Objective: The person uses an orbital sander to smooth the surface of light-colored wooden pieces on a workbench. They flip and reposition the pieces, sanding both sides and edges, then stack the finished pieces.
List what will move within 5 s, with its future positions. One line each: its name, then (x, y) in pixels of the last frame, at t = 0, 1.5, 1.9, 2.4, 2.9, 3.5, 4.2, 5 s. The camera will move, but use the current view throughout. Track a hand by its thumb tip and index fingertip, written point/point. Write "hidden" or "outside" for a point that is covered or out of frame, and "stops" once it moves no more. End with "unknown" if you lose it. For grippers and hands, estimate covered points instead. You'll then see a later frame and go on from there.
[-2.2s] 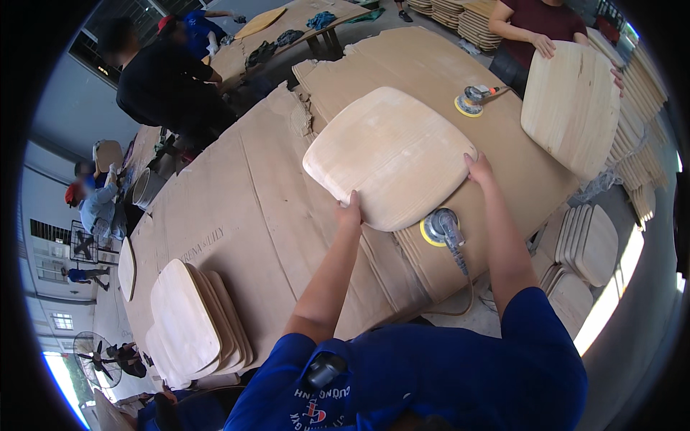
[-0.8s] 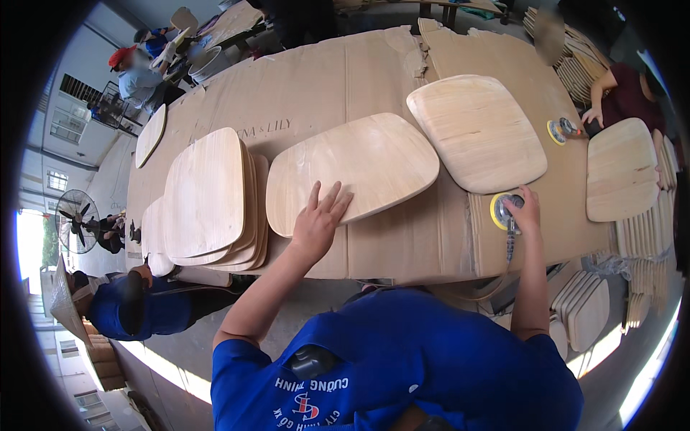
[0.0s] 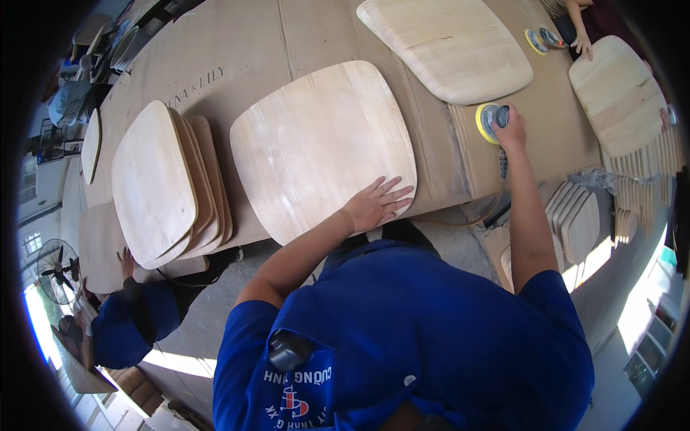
left hand: (392, 218)/(408, 201) (376, 116)/(382, 86) (365, 114)/(368, 85) (382, 139)/(394, 117) (320, 100)/(301, 85) (282, 108)/(253, 115) (299, 133)/(277, 123) (321, 137)/(290, 141)

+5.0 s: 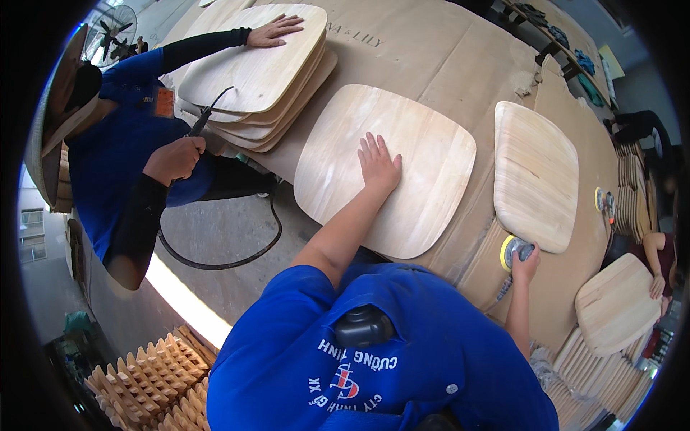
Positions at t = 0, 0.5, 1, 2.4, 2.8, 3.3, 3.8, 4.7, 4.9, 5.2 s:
orbital sander with yellow pad: (517, 252) (517, 252) (518, 252) (439, 217) stops
left hand: (395, 155)/(373, 136) (378, 163)/(354, 145) (342, 185)/(320, 167) outside outside outside outside outside outside/(184, 425) outside
right hand: (515, 253)/(535, 241) (515, 253)/(536, 242) (515, 254)/(536, 242) (443, 232)/(451, 197) (443, 238)/(452, 204) (442, 239)/(449, 205) (440, 240)/(448, 205) (438, 238)/(446, 203) (442, 236)/(449, 201) (447, 234)/(453, 198)

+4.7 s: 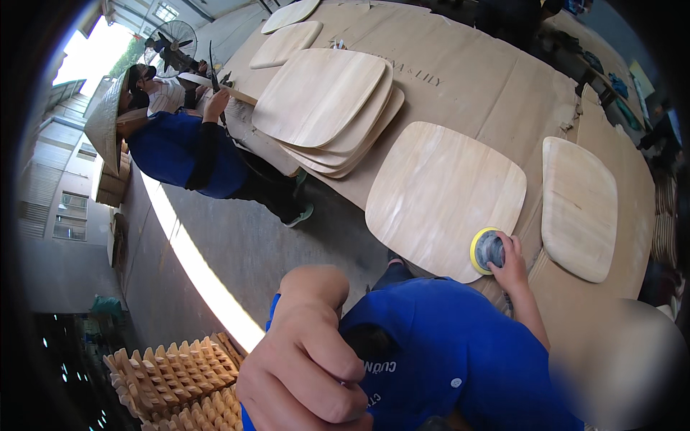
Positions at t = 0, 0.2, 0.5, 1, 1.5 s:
left hand: outside/(339, 425) (298, 381)/(297, 379) (445, 389)/(417, 392) (451, 420)/(426, 419) (387, 422)/(383, 419)

